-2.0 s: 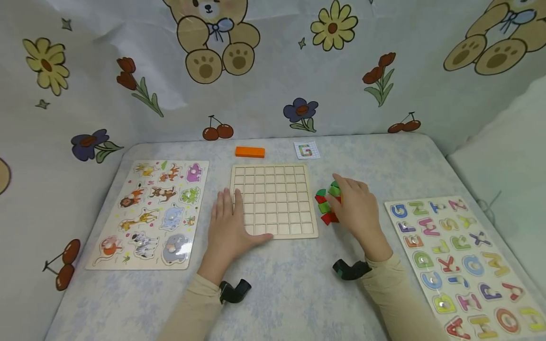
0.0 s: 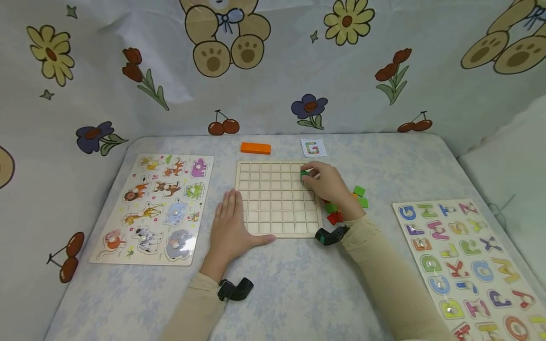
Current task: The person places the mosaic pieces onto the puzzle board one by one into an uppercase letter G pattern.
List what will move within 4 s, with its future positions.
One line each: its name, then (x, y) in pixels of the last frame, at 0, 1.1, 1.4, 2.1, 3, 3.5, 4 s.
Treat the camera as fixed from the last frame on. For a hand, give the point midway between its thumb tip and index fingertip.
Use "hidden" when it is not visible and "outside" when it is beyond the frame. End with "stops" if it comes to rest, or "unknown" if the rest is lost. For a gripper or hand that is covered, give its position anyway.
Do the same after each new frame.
dark green quarter-circle tile: (304, 174) (286, 173) stops
orange square tile: hidden (353, 198) (353, 198) hidden (353, 195) (314, 178) (279, 174)
right hand: (305, 173) (287, 174) (286, 175) (325, 183) (354, 194) (317, 178) (281, 173)

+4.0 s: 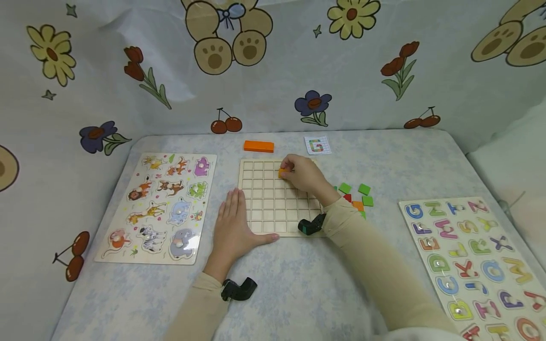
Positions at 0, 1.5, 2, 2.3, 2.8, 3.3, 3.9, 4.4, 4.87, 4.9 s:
light green square tile: (345, 189) (345, 189) (345, 189) (341, 183) (295, 176) (270, 173) stops
right hand: (284, 171) (346, 189) (349, 189) (343, 184) (299, 175) (272, 172) (271, 175) (314, 172) (337, 189) (337, 189)

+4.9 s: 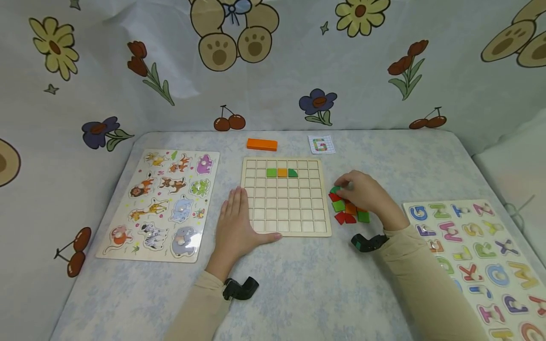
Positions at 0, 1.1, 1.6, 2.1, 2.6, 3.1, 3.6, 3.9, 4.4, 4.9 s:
dark green quarter-circle tile: (335, 189) (283, 169) (262, 173) stops
light green square tile: (368, 190) (368, 190) (368, 190) (368, 190) (368, 190) (368, 189) (367, 189) (368, 190) (335, 176) (282, 178)
right hand: (341, 190) (287, 169) (265, 173) (265, 175) (304, 173) (363, 179) (374, 188) (373, 190) (339, 176) (285, 177)

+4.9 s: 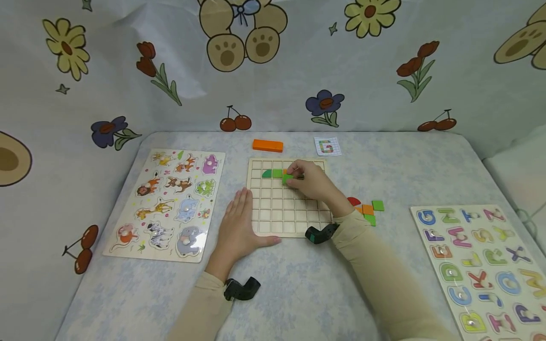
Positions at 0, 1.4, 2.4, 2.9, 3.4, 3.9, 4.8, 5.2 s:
light green square tile: (288, 179) (266, 182) stops
orange square tile: (368, 209) (368, 209) (368, 208) (364, 200) (308, 189) (268, 190) stops
right hand: (291, 178) (293, 191) (369, 210) (365, 200) (310, 188) (270, 189) (282, 192) (336, 192)

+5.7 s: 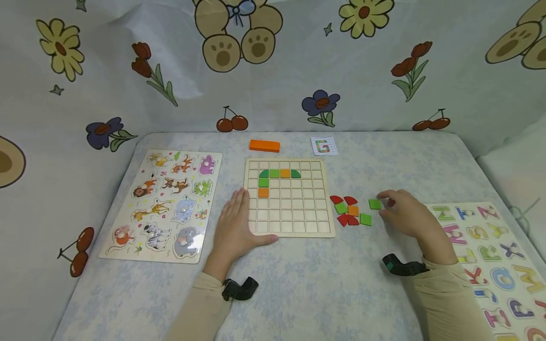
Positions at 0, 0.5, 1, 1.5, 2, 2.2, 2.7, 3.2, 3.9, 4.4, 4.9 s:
light green square tile: (375, 204) (374, 202) (350, 192) (292, 194) (262, 202) stops
right hand: (381, 205) (379, 205) (355, 193) (297, 195) (265, 201) (265, 203) (267, 206) (298, 200) (356, 198) stops

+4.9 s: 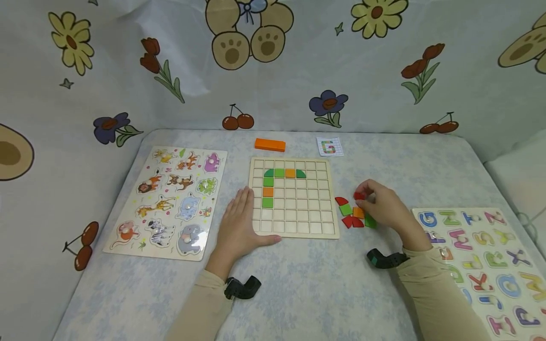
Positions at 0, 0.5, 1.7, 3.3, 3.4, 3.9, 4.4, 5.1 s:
red quarter-circle tile: (359, 196) (315, 199) (268, 212) stops
light green square tile: (346, 209) (346, 209) (346, 209) (345, 209) (345, 209) (344, 203) (293, 209) (278, 214)
right hand: (360, 198) (317, 202) (269, 216) (351, 214) (350, 213) (346, 206) (295, 213) (281, 215)

